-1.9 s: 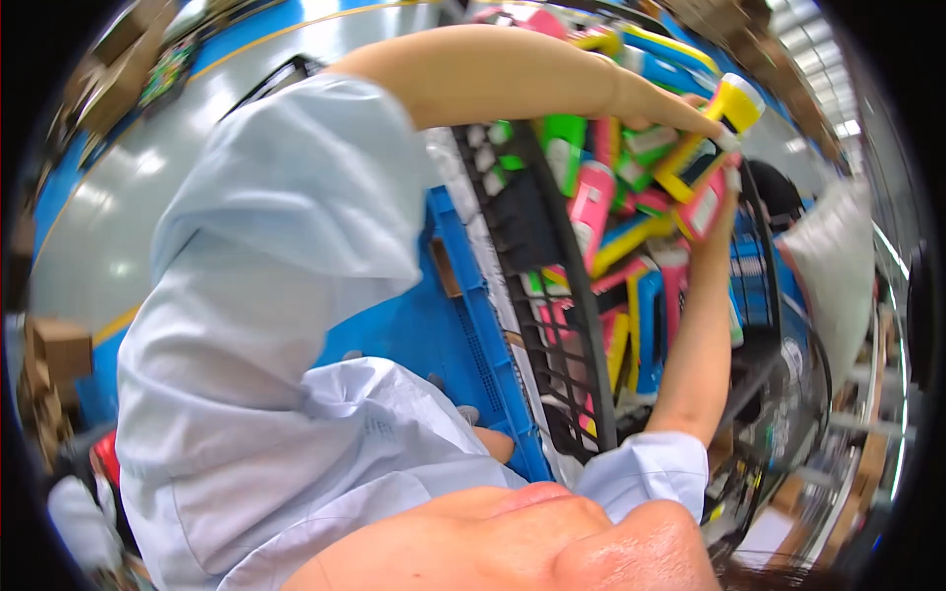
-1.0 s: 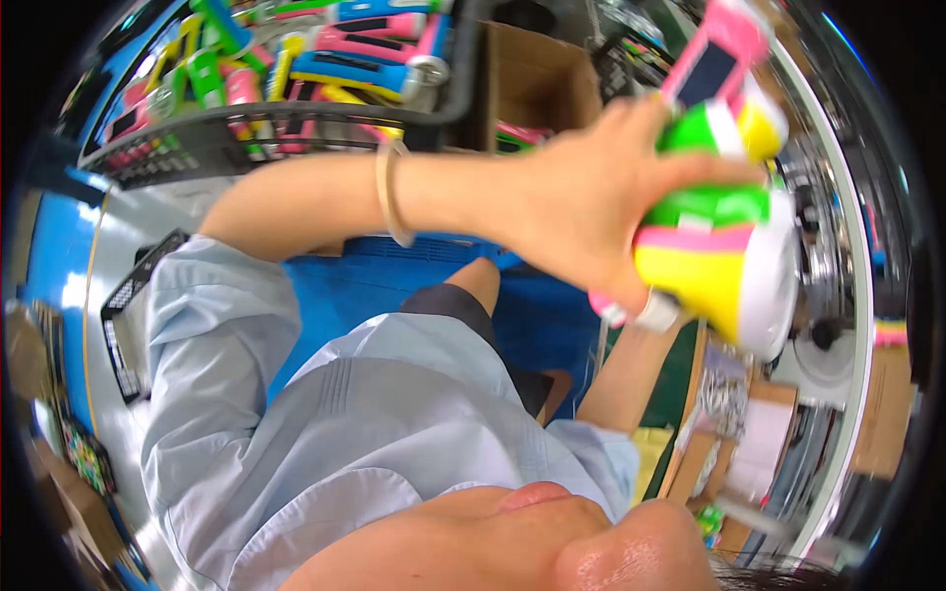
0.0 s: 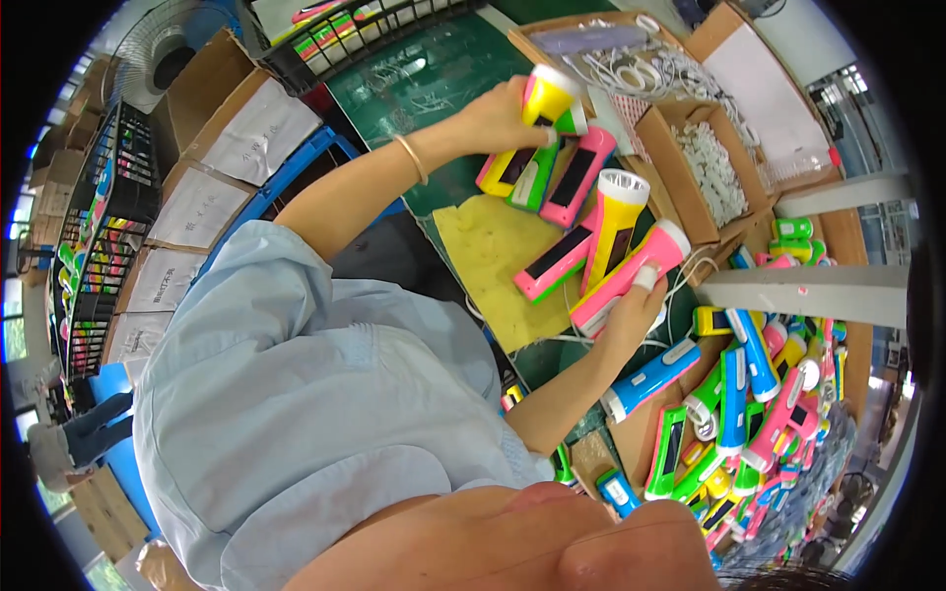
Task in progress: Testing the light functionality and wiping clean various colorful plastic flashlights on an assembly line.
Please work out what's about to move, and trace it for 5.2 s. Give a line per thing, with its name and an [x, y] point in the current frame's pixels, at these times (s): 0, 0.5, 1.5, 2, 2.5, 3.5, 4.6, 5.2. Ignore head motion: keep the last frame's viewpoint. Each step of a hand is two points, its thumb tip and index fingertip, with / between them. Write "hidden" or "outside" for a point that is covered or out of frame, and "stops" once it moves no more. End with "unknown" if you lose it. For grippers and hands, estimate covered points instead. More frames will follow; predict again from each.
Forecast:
pink and yellow flashlight: [628, 281] [626, 283] [567, 233] [537, 224] [513, 206] [511, 212] [530, 204] [569, 118]
green and pink flashlight: [538, 168] [486, 61] [480, 78] stops
yellow and pink flashlight: [528, 133] [490, 111] [489, 78] stops
green and pink flashlight: [559, 260] [550, 142] stops
yellow flashlight with solar panel: [613, 232] [595, 189] stops
white charging cable: [650, 340] [650, 340] [592, 292] [592, 289] [606, 295] [602, 275] [578, 321] [593, 299]
left hand: [546, 141]/[529, 94] [508, 124]/[480, 70] [585, 230]/[599, 234] [570, 199]/[577, 214] [534, 203]/[553, 203] [516, 236]/[548, 210] [569, 184]/[573, 208] [589, 132]/[580, 56]
right hand: [649, 259]/[646, 254] [615, 249]/[638, 272] [560, 216]/[613, 226] [554, 225]/[566, 228] [577, 252]/[577, 233] [542, 232]/[542, 213] [535, 267]/[557, 241] [543, 259]/[545, 242]

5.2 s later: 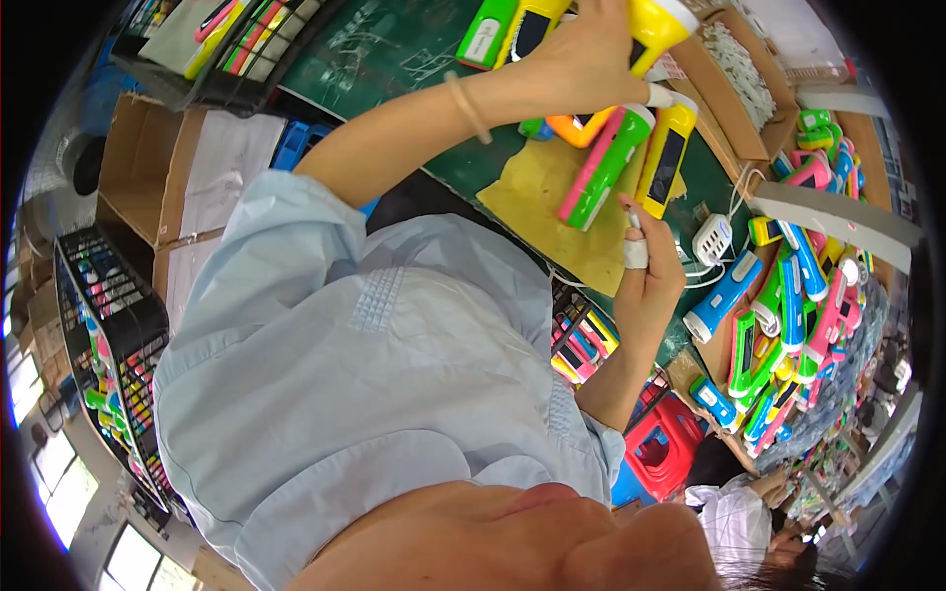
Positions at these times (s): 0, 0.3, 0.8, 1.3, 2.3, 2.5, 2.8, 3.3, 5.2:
pink and yellow flashlight: [624, 66] [620, 85] [622, 124] [608, 258] [598, 188] [605, 175] [607, 173] [600, 114] hidden
white charging cable: [701, 282] [711, 269] [700, 265] [686, 276] [712, 268] [710, 271] [708, 278] [654, 281] [703, 268]
left hand: [651, 82]/outside [658, 70]/[653, 65] [645, 94]/[665, 105] [594, 272]/[647, 222] [616, 218]/[634, 139] [611, 217]/[623, 138] [613, 207]/[617, 134] [630, 114]/[643, 86] outside
right hand: [631, 229]/[629, 210] [643, 201]/[642, 195] [571, 252]/[582, 217] [549, 215]/[587, 179] [643, 220]/[634, 231] [626, 210]/[629, 219] [629, 202]/[634, 215] [690, 240]/[699, 210] [650, 200]/[646, 191]

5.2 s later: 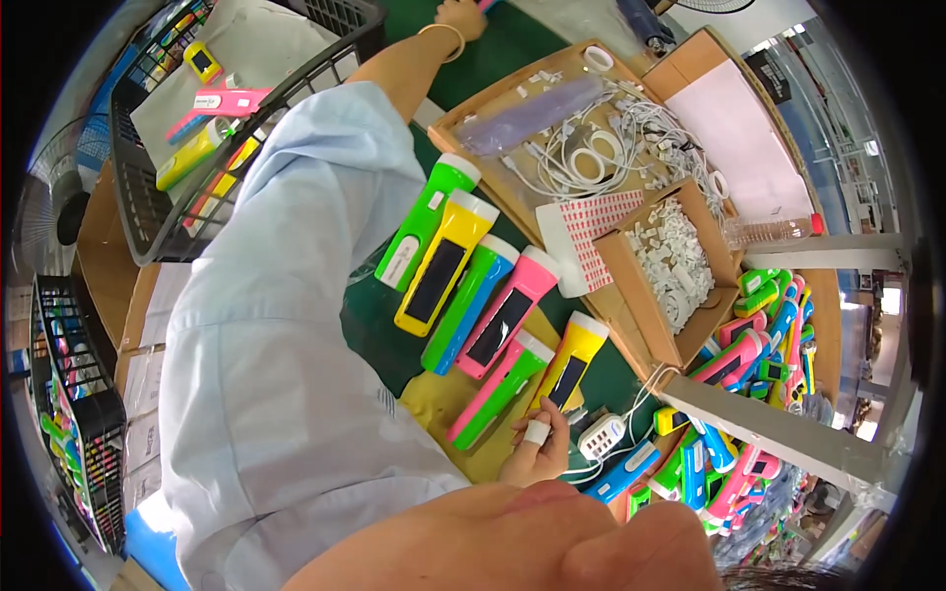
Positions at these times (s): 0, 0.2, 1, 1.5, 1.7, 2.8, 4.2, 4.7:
blue and pink flashlight: [486, 6] [604, 79] [493, 438] [569, 553] [580, 459] [524, 381] [460, 449] [458, 450]
white charging cable: [582, 476] [576, 480] [548, 484] [516, 496] [516, 496] [578, 484] [534, 487] [552, 484]
left hand: [493, 20]/[479, 11] [565, 64]/[578, 84] [481, 480]/[525, 424] [478, 468]/[495, 459] [475, 414]/[490, 429] [553, 384]/[559, 339] [426, 491]/[501, 440] [443, 461]/[481, 421]
right hand: [544, 414]/[544, 403] [555, 406]/[555, 388] [462, 438]/[498, 414] [603, 518]/[599, 507] [654, 501]/[648, 492] [547, 447]/[547, 425] [429, 443]/[467, 432] [488, 445]/[488, 439]

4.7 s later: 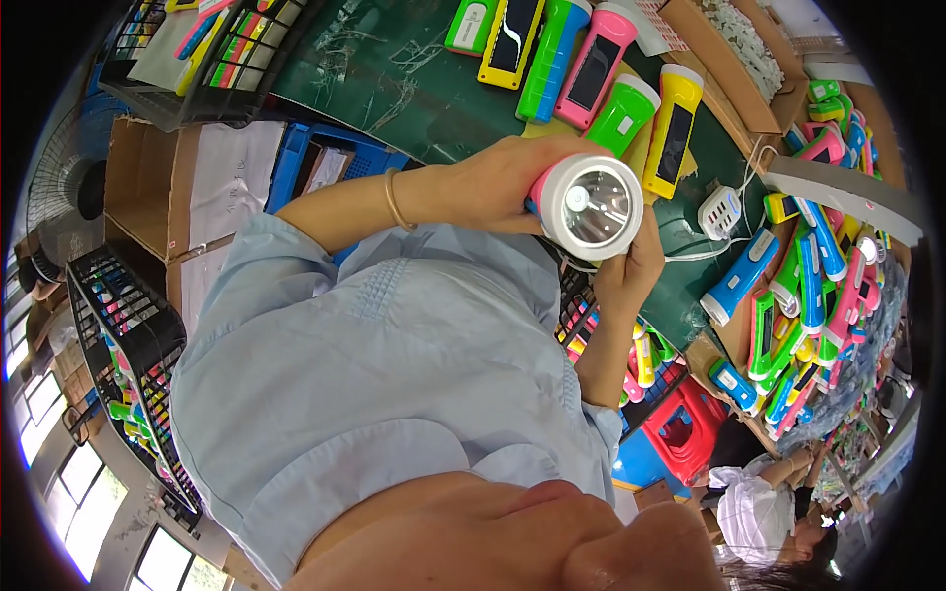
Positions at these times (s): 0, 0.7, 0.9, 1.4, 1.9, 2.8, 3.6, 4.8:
green and pink flashlight: [473, 21] [473, 21] [473, 21] [473, 21] [473, 21] outside [601, 133] [624, 77]
blue and pink flashlight: [584, 204] [597, 149] [607, 142] [646, 146] [768, 221] hidden [772, 272] [772, 272]
white charging cable: [692, 257] [719, 258] [718, 258] [706, 280] [667, 258] [667, 258] [707, 268] [721, 250]
left hand: [564, 235]/[602, 160] [612, 205]/[619, 106] [616, 195]/[617, 108] [642, 205]/[647, 123] [682, 152]/[704, 69] [467, 10]/[473, 6] [633, 117]/[636, 117] [644, 45]/[658, 54]
right hand: [610, 217]/[608, 209] [631, 189]/[637, 200] [628, 181]/[637, 197] [658, 189]/[656, 186] [765, 264]/[745, 240] [751, 227]/[749, 190] [617, 219]/[654, 191] [650, 188]/[655, 180]

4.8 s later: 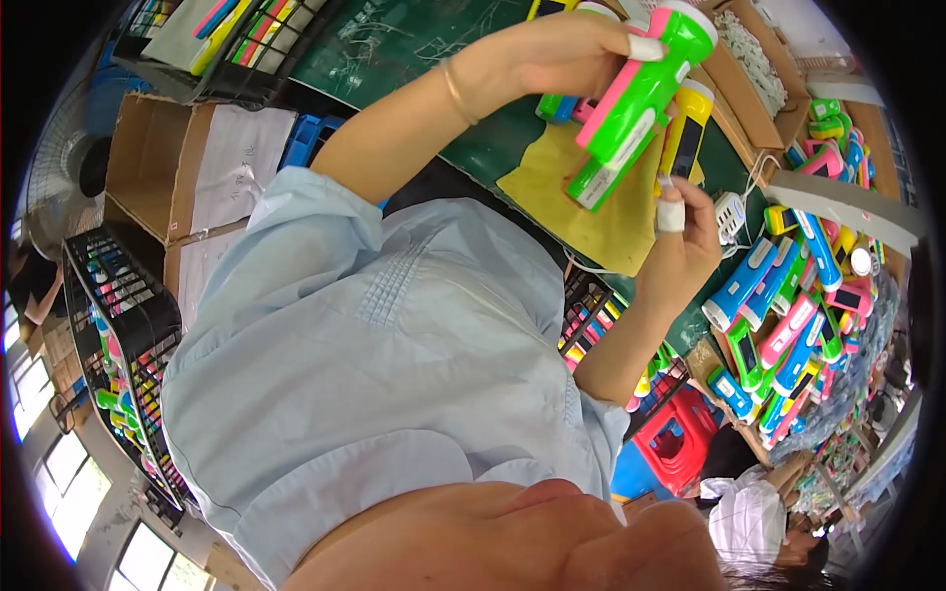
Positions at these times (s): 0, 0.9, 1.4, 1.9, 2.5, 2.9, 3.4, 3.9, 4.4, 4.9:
green and pink flashlight: [645, 86] [639, 219] [602, 194] [607, 147] [614, 151] [628, 145] [530, 127] [524, 193] [540, 213] [514, 180]
white charging cable: [729, 253] [705, 259] [680, 260] [704, 262] [714, 257] [697, 264] [673, 257] stops
yellow wiping cloth: [584, 214] [584, 214] [584, 214] [584, 214] [584, 214] [584, 214] [584, 214] [606, 237] [581, 208] [581, 229]
left hand: [665, 57]/[675, 67] [614, 236]/[655, 181] [585, 241]/[622, 181] [638, 162]/[641, 112] [624, 194]/[632, 121] [622, 183]/[618, 110] [571, 123]/[562, 96] [538, 235]/[520, 179] [520, 267]/[510, 235] [491, 213]/[506, 244]
right hand: [663, 192]/[667, 185] [561, 233]/[610, 190] [559, 233]/[607, 178] [649, 220]/[630, 214] [644, 178]/[640, 196] [631, 170]/[631, 176] [565, 243]/[582, 221] [560, 219]/[569, 192] [558, 168]/[602, 163] [611, 168]/[581, 145]

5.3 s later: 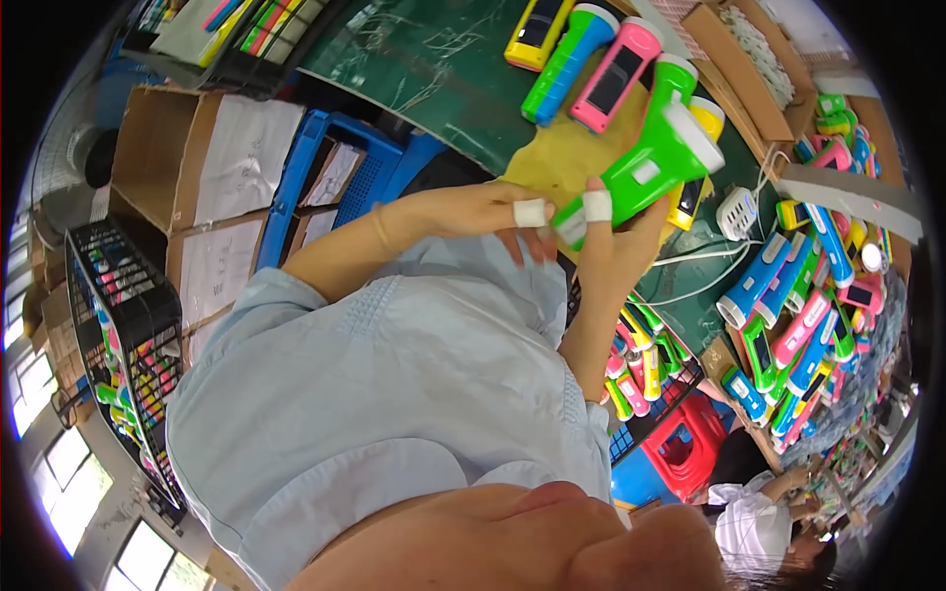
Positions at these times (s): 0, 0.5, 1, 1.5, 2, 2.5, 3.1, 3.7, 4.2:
green and pink flashlight: [640, 177] [793, 260] [808, 269] hidden hidden hidden hidden hidden hidden
blue and pink flashlight: [785, 278] [785, 278] [785, 278] [789, 315] hidden hidden hidden hidden hidden
blue flashlight with white rim: [754, 279] [754, 279] [754, 279] [794, 249] hidden hidden hidden hidden hidden
green flashlight with solar panel: hidden hidden hidden hidden [743, 361] [743, 361] [743, 361] [738, 360] [782, 329]
left hand: [556, 196]/[567, 232] [571, 149]/[594, 137] [542, 179]/[555, 163] [530, 191]/[551, 185] [513, 200]/[540, 183] [518, 199]/[522, 172] [529, 193]/[538, 171] unknown
right hand: [591, 183]/[620, 171] [778, 264]/[778, 262] [778, 277]/[821, 276] [770, 268]/[799, 251] [805, 255]/[818, 248] [836, 246]/[841, 241] [825, 258]/[829, 247] [745, 354]/[784, 344] [814, 301]/[832, 300]

